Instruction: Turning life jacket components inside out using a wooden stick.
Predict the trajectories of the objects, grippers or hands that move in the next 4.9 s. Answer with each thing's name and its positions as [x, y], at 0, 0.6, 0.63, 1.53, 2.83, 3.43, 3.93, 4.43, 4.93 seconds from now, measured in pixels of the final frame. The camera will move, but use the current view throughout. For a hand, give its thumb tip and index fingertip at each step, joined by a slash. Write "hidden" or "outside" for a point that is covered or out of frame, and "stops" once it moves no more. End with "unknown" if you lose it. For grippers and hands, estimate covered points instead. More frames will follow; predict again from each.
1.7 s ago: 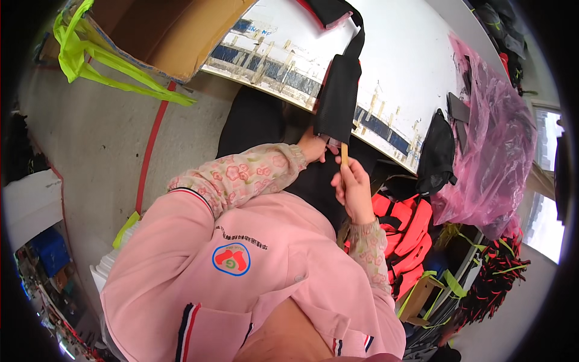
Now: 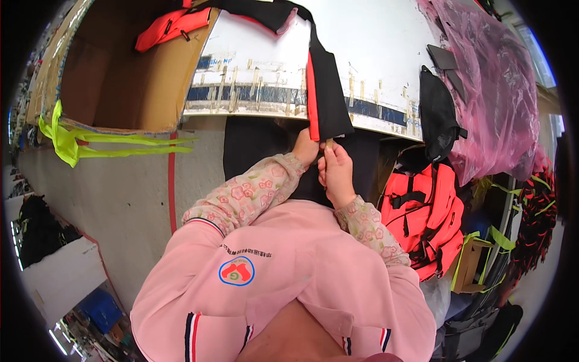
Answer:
wooden stick: [329, 144] [331, 142] [332, 142] [351, 138] [394, 90] stops
black and orange life jacket panel with strap: [327, 95] [325, 94] [325, 94] [301, 66] [304, 68] [307, 68] [308, 67] [322, 71] [328, 85]
dark gray foam insert: [441, 58] [441, 58] [441, 58] [441, 58] [443, 59] [429, 61] [410, 105] [345, 115] hidden
left hand: [326, 132]/[330, 135] [327, 129]/[334, 131] [327, 129]/[334, 131] [303, 95]/[311, 99] [305, 98]/[311, 106] [309, 96]/[314, 104] [312, 92]/[320, 97] [326, 98]/[334, 98] [331, 123]/[336, 118]
right hand: [329, 148]/[322, 147] [331, 149]/[323, 149] [331, 149]/[324, 149] [382, 179]/[381, 174] [427, 69]/[432, 65] [460, 96]/[470, 84] [445, 133]/[453, 126] [357, 142]/[347, 128] [331, 131]/[331, 128]

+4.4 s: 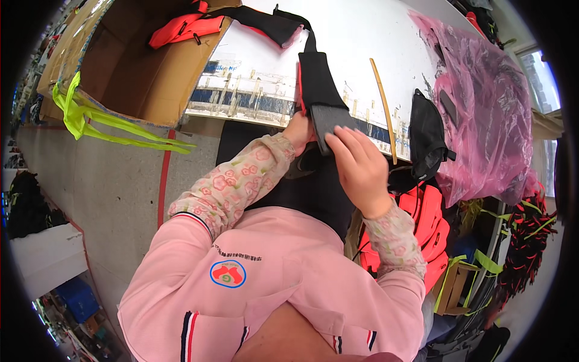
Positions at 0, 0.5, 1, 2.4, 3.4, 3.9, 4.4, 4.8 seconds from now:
black and orange life jacket panel with strap: [319, 86] [323, 100] [317, 107] [306, 103] [293, 96] [292, 95] [298, 109] [303, 109]
left hand: [320, 112]/[328, 113] [324, 137]/[329, 133] [318, 150]/[321, 138] [301, 139]/[310, 138] [278, 125]/[298, 133] [295, 136]/[301, 141] [299, 146]/[300, 152] [300, 141]/[298, 153]
right hand: [343, 152]/[334, 138] [322, 144]/[322, 141] [314, 148]/[314, 152] [297, 150]/[293, 147] [303, 138]/[292, 124] [296, 128]/[297, 109] [281, 102]/[293, 75] [292, 74]/[302, 55]

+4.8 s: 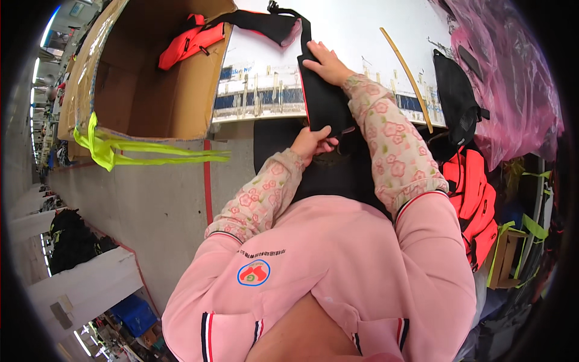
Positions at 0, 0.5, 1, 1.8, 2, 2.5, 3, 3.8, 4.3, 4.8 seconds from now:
black and orange life jacket panel with strap: [324, 95] [323, 95] [366, 75] [354, 103] [366, 99] [554, 232] [536, 244] [500, 213] [482, 220] hidden
black and orange life jacket panel with strap: [270, 26] [270, 26] [270, 26] [270, 26] [270, 26] [270, 26] [270, 26] [270, 26] [270, 26] [257, 34]
left hand: [329, 127]/[330, 139] [327, 128]/[331, 139] [310, 100]/[339, 113] [323, 81]/[327, 74] [311, 90]/[330, 84] [298, 84]/[307, 84] [294, 86]/[302, 88] unknown
right hand: [304, 63]/[308, 43] [353, 143]/[343, 124] [395, 100]/[394, 92] [385, 140]/[383, 124] [419, 127]/[420, 106] unknown

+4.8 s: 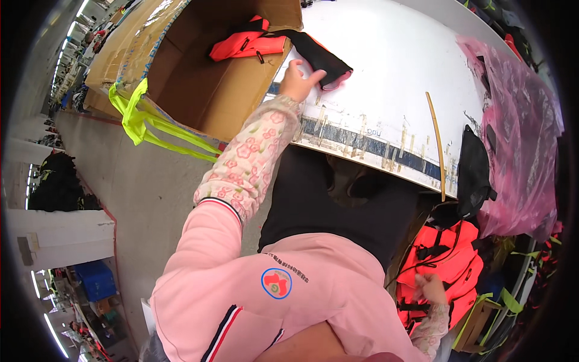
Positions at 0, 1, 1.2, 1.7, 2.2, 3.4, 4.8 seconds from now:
wooden stick: [439, 145] [439, 145] [439, 145] [439, 145] [439, 145] [439, 145] [438, 133]
black and orange life jacket panel with strap: [323, 62] [377, 141] [374, 141] [375, 142] [370, 141] [364, 132] [372, 137]
left hand: [320, 75]/[304, 65] [348, 164]/[352, 160] [349, 164]/[358, 173] [360, 166]/[367, 173] [360, 165]/[365, 167] [361, 156]/[370, 163] [367, 159]/[378, 164]
right hand: [418, 277]/[418, 286] [371, 173]/[376, 156] [369, 176]/[372, 158] [373, 174]/[374, 161] [373, 177]/[375, 158] [375, 165]/[374, 146] [434, 176]/[438, 166]

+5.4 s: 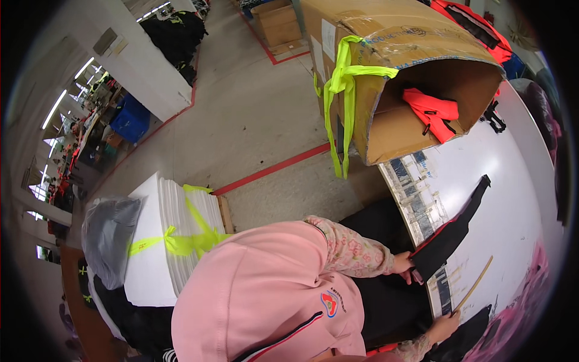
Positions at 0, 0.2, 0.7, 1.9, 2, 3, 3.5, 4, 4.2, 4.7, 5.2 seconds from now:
wooden stick: [473, 286] [472, 286] [473, 287] [415, 291] [415, 290] [414, 288] [411, 283] [406, 288] [411, 286] [410, 282] [417, 286]
left hand: [420, 262]/[422, 271] [421, 262]/[423, 272] [423, 266]/[429, 270] [415, 268]/[412, 277] [414, 269]/[411, 277] [415, 267]/[410, 275] [417, 266]/[415, 275] [417, 266]/[416, 275] [413, 271]/[415, 276] [413, 269]/[412, 275] [416, 266]/[416, 272]
right hand: [453, 313]/[461, 311] [450, 319]/[457, 313] [444, 324]/[448, 322] [406, 302]/[400, 301] [408, 299]/[401, 297] [407, 297]/[399, 298] [403, 295]/[395, 294] [390, 302]/[383, 299] [406, 289]/[401, 285] [404, 285]/[398, 282] [409, 295]/[403, 293]

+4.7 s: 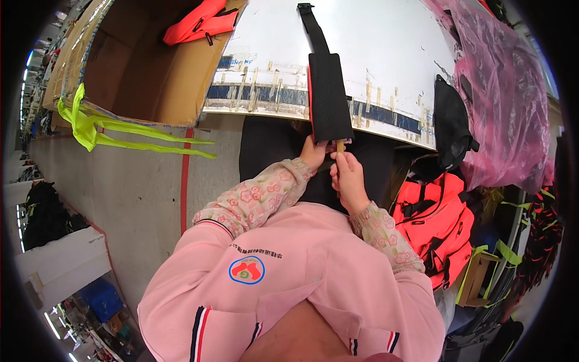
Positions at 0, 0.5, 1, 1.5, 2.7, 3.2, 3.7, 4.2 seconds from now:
wooden stick: [340, 147] [350, 141] [381, 123] [400, 94] stops
black and orange life jacket panel with strap: [329, 98] [324, 93] [299, 71] [296, 71] [298, 75] [300, 76] [300, 71] [324, 75]
dark gray foam insert: [467, 90] [467, 90] [467, 90] [467, 90] [439, 44] [351, 87] [360, 116] [340, 126]
left hand: [331, 133]/[339, 137] [329, 129]/[337, 131] [306, 96]/[315, 101] [301, 99]/[311, 101] [300, 104]/[310, 111] [308, 105]/[315, 106] [309, 96]/[320, 101] [330, 104]/[338, 101]
right hand: [339, 154]/[332, 157] [355, 154]/[348, 158] [418, 163]/[415, 162] [446, 108]/[447, 106] [479, 45]/[469, 33] [346, 137]/[346, 105] [413, 150]/[406, 126] [360, 148]/[350, 128]

